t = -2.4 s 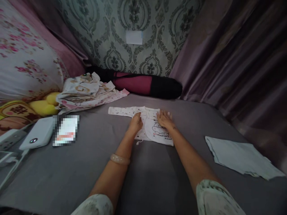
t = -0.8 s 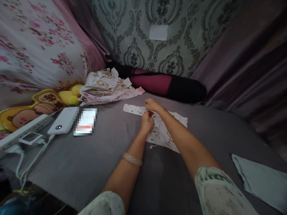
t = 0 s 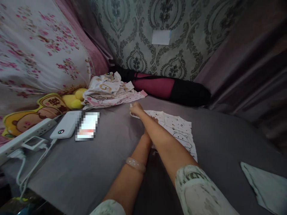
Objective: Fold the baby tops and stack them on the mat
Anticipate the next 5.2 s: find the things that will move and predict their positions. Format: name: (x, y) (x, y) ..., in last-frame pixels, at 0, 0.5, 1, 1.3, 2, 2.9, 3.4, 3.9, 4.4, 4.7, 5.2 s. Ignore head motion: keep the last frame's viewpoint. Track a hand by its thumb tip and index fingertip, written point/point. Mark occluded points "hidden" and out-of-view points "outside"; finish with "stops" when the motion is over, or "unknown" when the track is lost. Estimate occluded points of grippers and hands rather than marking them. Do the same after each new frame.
left hand: (157, 126)/(158, 120) (162, 129)/(161, 122) (170, 136)/(160, 123) (171, 136)/(160, 124) (160, 128)/(160, 124) (165, 129)/(161, 123) (165, 131)/(160, 121) (157, 127)/(160, 123) (154, 119)/(154, 118) (154, 123)/(157, 116) (161, 129)/(161, 123)
right hand: (132, 110)/(130, 109) (168, 112)/(166, 109) unknown

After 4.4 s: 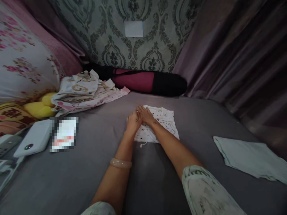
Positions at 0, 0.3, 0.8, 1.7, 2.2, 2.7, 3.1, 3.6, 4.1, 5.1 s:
left hand: (138, 113)/(138, 112) (139, 117)/(141, 110) (146, 122)/(146, 116) (147, 121)/(144, 115) (148, 121)/(145, 116) (149, 115)/(147, 109) (149, 115)/(147, 108) (152, 137)/(152, 127) (151, 137)/(152, 127) (145, 142)/(142, 143)
right hand: (138, 113)/(137, 108) (143, 109)/(143, 103) (149, 115)/(147, 110) (163, 114)/(165, 110) (156, 117)/(155, 112) (162, 117)/(161, 111) (162, 117)/(161, 111) (161, 137)/(157, 127) (160, 137)/(157, 128) (160, 144)/(158, 142)

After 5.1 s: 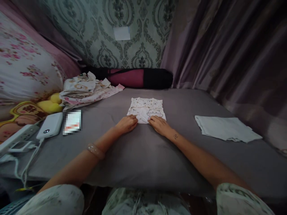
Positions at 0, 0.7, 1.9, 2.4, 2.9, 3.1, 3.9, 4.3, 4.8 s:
white patterned baby top: (146, 111) (146, 110) (146, 102) stops
left hand: (137, 123)/(136, 125) (138, 122)/(137, 119) (132, 100)/(134, 98) (133, 99)/(133, 100) (132, 99)/(132, 98) (132, 98)/(131, 96) (143, 103)/(142, 99) (143, 101)/(141, 98) (142, 103)/(140, 99)
right hand: (150, 123)/(148, 123) (153, 122)/(151, 121) (161, 100)/(158, 98) (161, 100)/(161, 100) (161, 99)/(163, 100) (162, 99)/(162, 101) (145, 103)/(143, 99) (147, 101)/(147, 98) (150, 102)/(152, 99)

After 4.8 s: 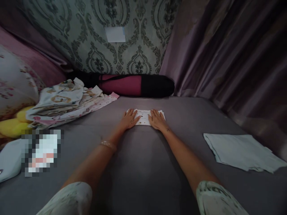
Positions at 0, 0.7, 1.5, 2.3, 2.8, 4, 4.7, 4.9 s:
left hand: (140, 117)/(137, 111) (132, 115)/(132, 111) (129, 115)/(131, 111) (124, 109)/(127, 108) (125, 110)/(128, 108) (135, 118)/(133, 112) (132, 112)/(132, 112) (133, 113)/(133, 111)
right hand: (149, 116)/(151, 111) (155, 116)/(156, 111) (141, 115)/(142, 110) (129, 115)/(131, 110) (126, 116)/(127, 110) (152, 115)/(155, 110) (158, 114)/(154, 112) (158, 115)/(157, 114)

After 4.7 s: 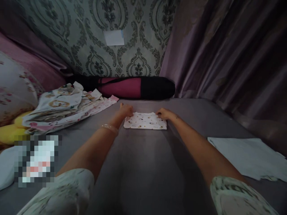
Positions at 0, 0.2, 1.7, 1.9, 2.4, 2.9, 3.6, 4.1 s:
white patterned baby top: (145, 121) (145, 121) (147, 142) (145, 145) (145, 145) (145, 141) stops
left hand: (132, 115)/(131, 115) (132, 116)/(132, 114) (121, 144)/(129, 143) (120, 154)/(128, 151) (133, 144)/(138, 136) (142, 143)/(142, 133) (142, 142)/(139, 131) (134, 142)/(132, 131)
right hand: (158, 117)/(155, 115) (158, 118)/(157, 117) (172, 147)/(161, 145) (172, 154)/(161, 151) (156, 144)/(149, 137) (145, 144)/(143, 132) (148, 142)/(147, 132) (158, 142)/(158, 132)

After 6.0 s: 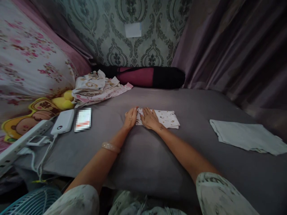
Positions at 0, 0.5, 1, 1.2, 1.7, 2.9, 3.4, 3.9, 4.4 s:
white patterned baby top: (157, 118) (157, 118) (157, 118) (157, 118) (156, 118) (156, 119) (155, 119) (156, 119) (205, 123)
left hand: (135, 109)/(139, 108) (134, 108)/(138, 107) (134, 108)/(138, 105) (138, 110)/(140, 107) (148, 119)/(148, 114) (139, 113)/(134, 115) (142, 113)/(137, 114) (145, 110)/(140, 112) (188, 114)/(185, 116)
right hand: (140, 115)/(142, 109) (136, 113)/(137, 107) (136, 112)/(138, 106) (147, 111)/(147, 105) (154, 119)/(152, 112) (177, 115)/(178, 121) (173, 117)/(173, 118) (176, 120)/(176, 121) (231, 123)/(231, 124)

